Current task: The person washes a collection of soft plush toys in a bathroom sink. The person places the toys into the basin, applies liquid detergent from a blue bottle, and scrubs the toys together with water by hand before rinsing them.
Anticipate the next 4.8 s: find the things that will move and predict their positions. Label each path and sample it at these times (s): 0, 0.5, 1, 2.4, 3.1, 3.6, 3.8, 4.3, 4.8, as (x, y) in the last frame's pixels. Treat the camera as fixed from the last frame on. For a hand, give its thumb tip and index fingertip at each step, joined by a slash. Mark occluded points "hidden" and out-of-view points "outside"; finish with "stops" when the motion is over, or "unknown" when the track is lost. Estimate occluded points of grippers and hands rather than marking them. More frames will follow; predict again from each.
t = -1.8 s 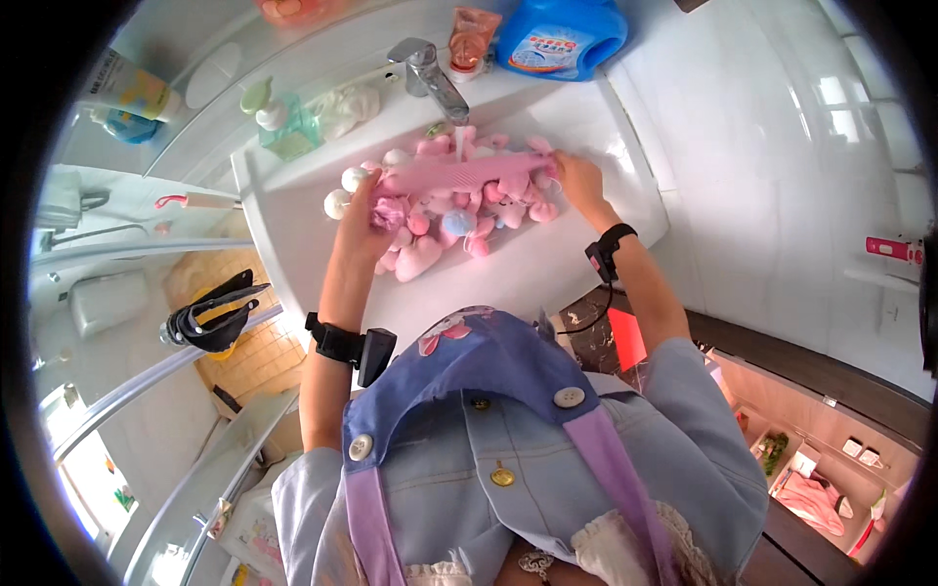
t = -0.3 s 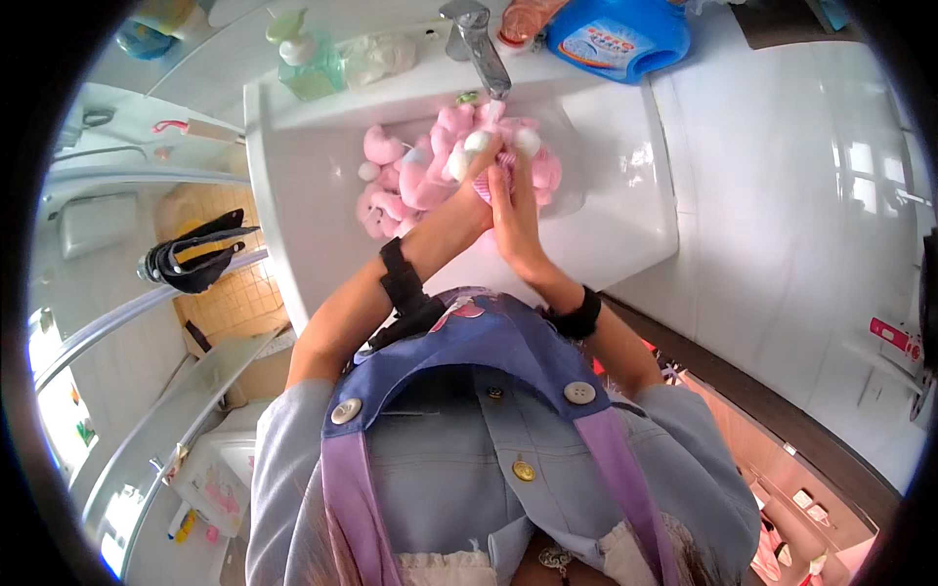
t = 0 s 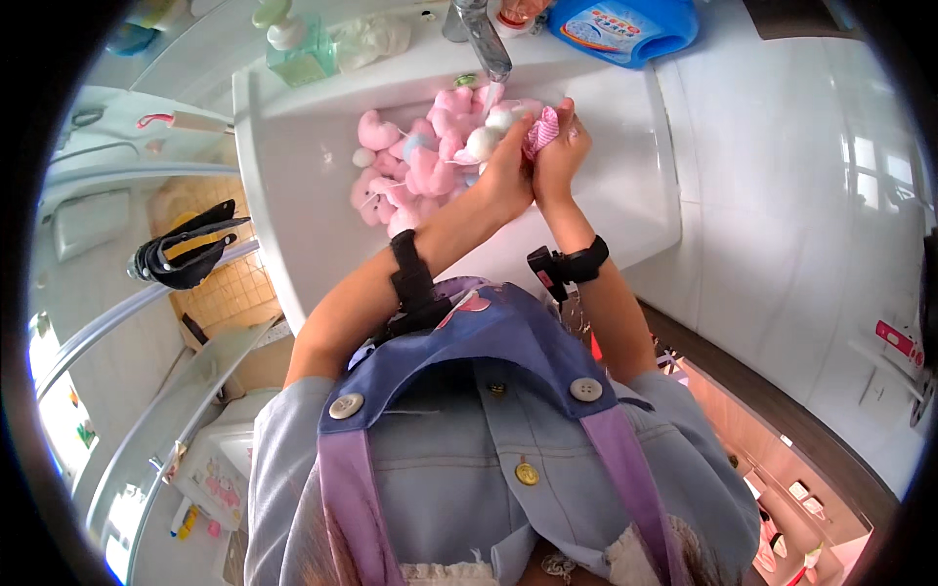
pink plush toy garland with pom-poms and striped fabric: (457, 154) (459, 157) (456, 154) (456, 162) (465, 154) (456, 151) (457, 152) (476, 147) (469, 140)
left hand: (526, 113)/(549, 116) (542, 137)/(561, 138) (523, 123)/(547, 125) (557, 140)/(580, 144) (555, 131)/(574, 132) (519, 113)/(550, 122) (515, 101)/(558, 110) (517, 119)/(579, 143) (532, 130)/(552, 130)
right hand: (559, 104)/(534, 115) (547, 149)/(549, 141) (534, 147)/(541, 126) (560, 158)/(558, 142) (561, 121)/(565, 105) (536, 133)/(532, 119) (553, 109)/(545, 103) (609, 82)/(608, 117) (510, 157)/(521, 123)

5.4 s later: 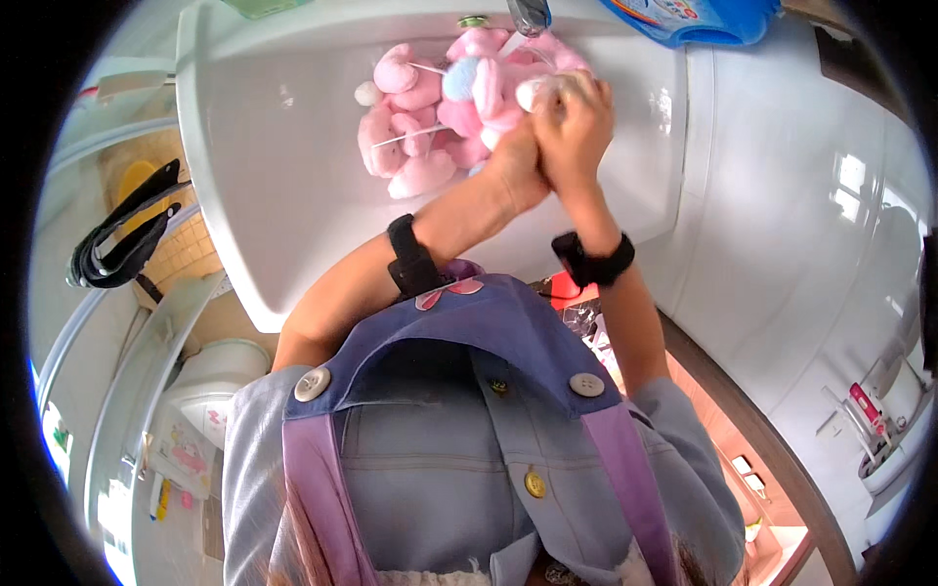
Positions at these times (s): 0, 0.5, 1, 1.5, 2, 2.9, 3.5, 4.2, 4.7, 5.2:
pink plush toy garland with pom-poms and striped fabric: (469, 108) (463, 102) (465, 104) (466, 107) (464, 108) (451, 121) (441, 128) (452, 113) (449, 118) (452, 121)
left hand: (549, 98)/(570, 104) (506, 73)/(537, 80) (514, 65)/(535, 66) (511, 77)/(542, 86) (509, 89)/(516, 110) (430, 121)/(426, 119) (419, 129)/(445, 99) (431, 124)/(452, 90) (423, 99)/(444, 49) (430, 98)/(450, 56)
right hand: (547, 92)/(550, 69) (524, 104)/(532, 100) (538, 86)/(544, 54) (592, 61)/(559, 70) (524, 92)/(531, 98) (483, 108)/(493, 94) (455, 146)/(452, 106) (475, 105)/(474, 84) (447, 117)/(441, 77) (467, 82)/(461, 42)

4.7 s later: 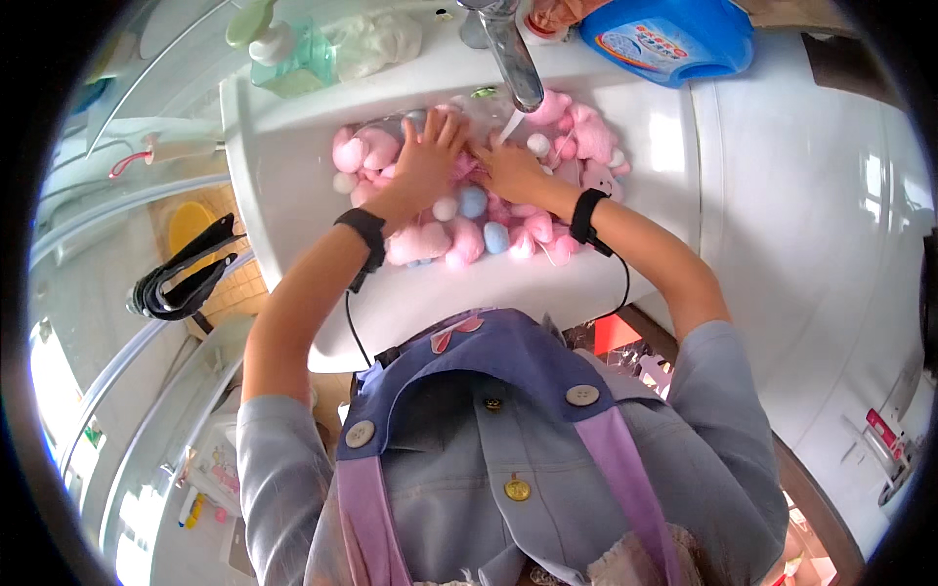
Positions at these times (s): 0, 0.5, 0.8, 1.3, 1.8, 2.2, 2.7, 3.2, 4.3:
pink plush toy garland with pom-poms and striped fabric: (476, 179) (478, 182) (476, 183) (481, 179) (490, 159) (488, 171) (478, 173) (479, 163) (476, 177)
left hand: (451, 162)/(464, 115) (457, 161)/(470, 121) (444, 166)/(455, 140) (443, 177)/(445, 139) (444, 190)/(441, 176) (459, 185)/(446, 142) (506, 212)/(499, 195) (462, 209)/(459, 177) (439, 164)/(444, 151)
right hand: (475, 178)/(466, 139) (488, 145)/(478, 108) (485, 180)/(481, 154) (507, 156)/(491, 124) (449, 201)/(454, 173) (461, 180)/(468, 135) (487, 152)/(491, 176) (467, 197)/(461, 165) (494, 158)/(488, 133)

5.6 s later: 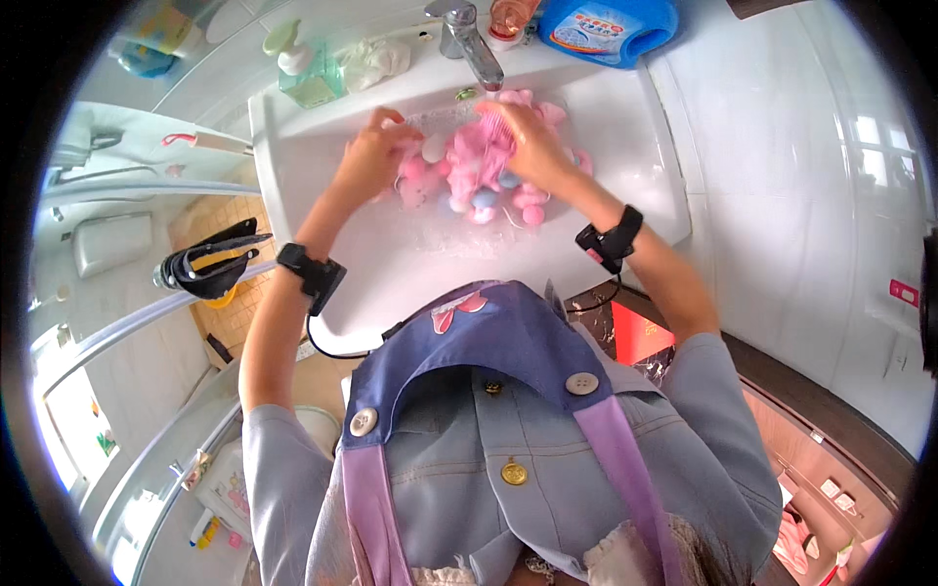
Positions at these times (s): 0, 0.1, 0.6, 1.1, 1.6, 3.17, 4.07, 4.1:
left hand: (402, 156)/(413, 121) (400, 190)/(416, 146) (433, 205)/(439, 160) (393, 193)/(385, 144) (376, 193)/(369, 181) (406, 187)/(404, 183) (499, 214)/(490, 156) (497, 214)/(485, 158)
right hand: (495, 153)/(483, 103) (514, 165)/(498, 119) (514, 188)/(517, 153) (579, 200)/(562, 165) (552, 173)/(552, 161) (533, 136)/(515, 106) (459, 63)/(441, 21) (459, 67)/(442, 32)

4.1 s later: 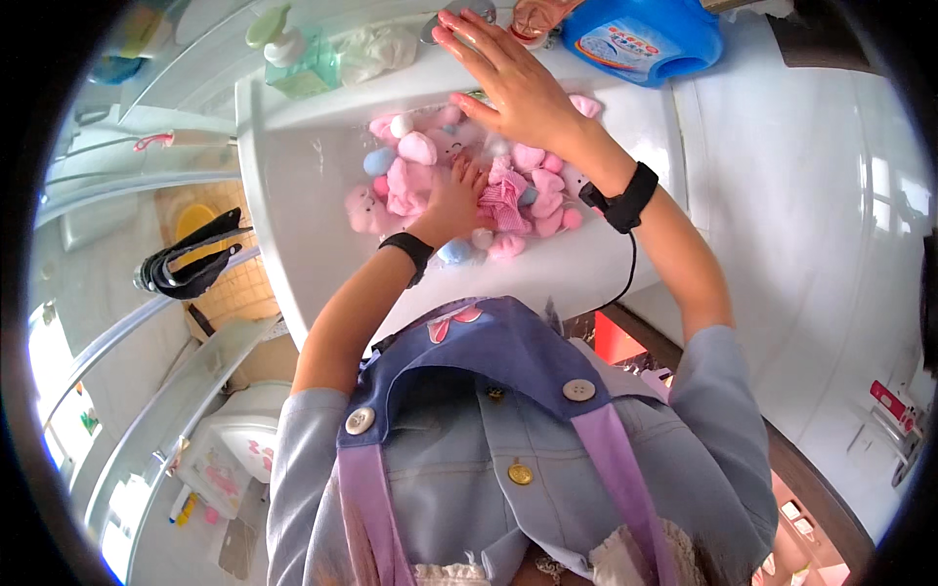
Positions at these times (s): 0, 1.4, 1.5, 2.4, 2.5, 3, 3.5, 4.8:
pink plush toy garland with pom-poms and striped fabric: (476, 183) (466, 190) (469, 190) (476, 192) (476, 192) (477, 198) (478, 202) (463, 182)
left hand: (493, 225)/(488, 164) (454, 167)/(456, 124) (449, 162)/(462, 123) (443, 182)/(444, 158) (432, 179)/(427, 122) (433, 168)/(431, 145) (424, 167)/(429, 148) (401, 192)/(411, 167)
right hand: (474, 79)/(461, 37) (486, 160)/(467, 123) (486, 155)/(463, 118) (506, 170)/(502, 141) (510, 160)/(503, 124) (504, 148)/(514, 110) (488, 160)/(493, 149) (536, 174)/(526, 157)

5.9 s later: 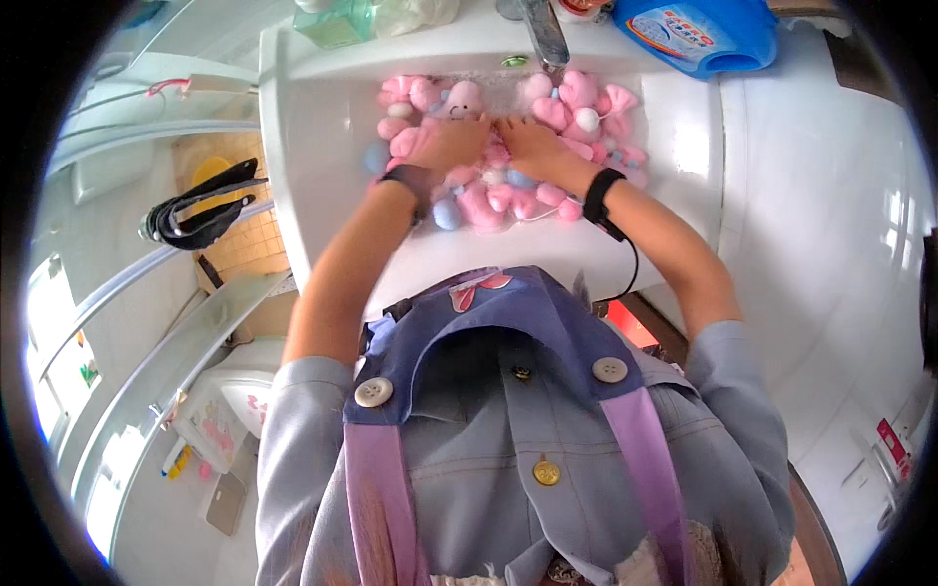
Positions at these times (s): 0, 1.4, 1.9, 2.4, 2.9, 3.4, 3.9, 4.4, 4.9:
pink plush toy garland with pom-poms and striped fabric: (498, 154) (509, 153) (510, 145) (517, 136) (503, 145) (494, 154) (492, 145) (479, 152) (499, 149)
left hand: (481, 140)/(482, 126) (426, 215)/(435, 158) (433, 167)/(430, 109) (426, 150)/(426, 105) (496, 171)/(518, 118) (495, 134)/(497, 130) (545, 204)/(580, 151) (526, 124)/(537, 109) (554, 157)/(577, 95)
right hand: (505, 147)/(500, 132) (475, 213)/(448, 159) (448, 167)/(435, 115) (443, 151)/(445, 111) (543, 120)/(541, 94) (537, 115)/(535, 109) (587, 189)/(580, 125) (559, 138)/(556, 120) (603, 146)/(602, 82)

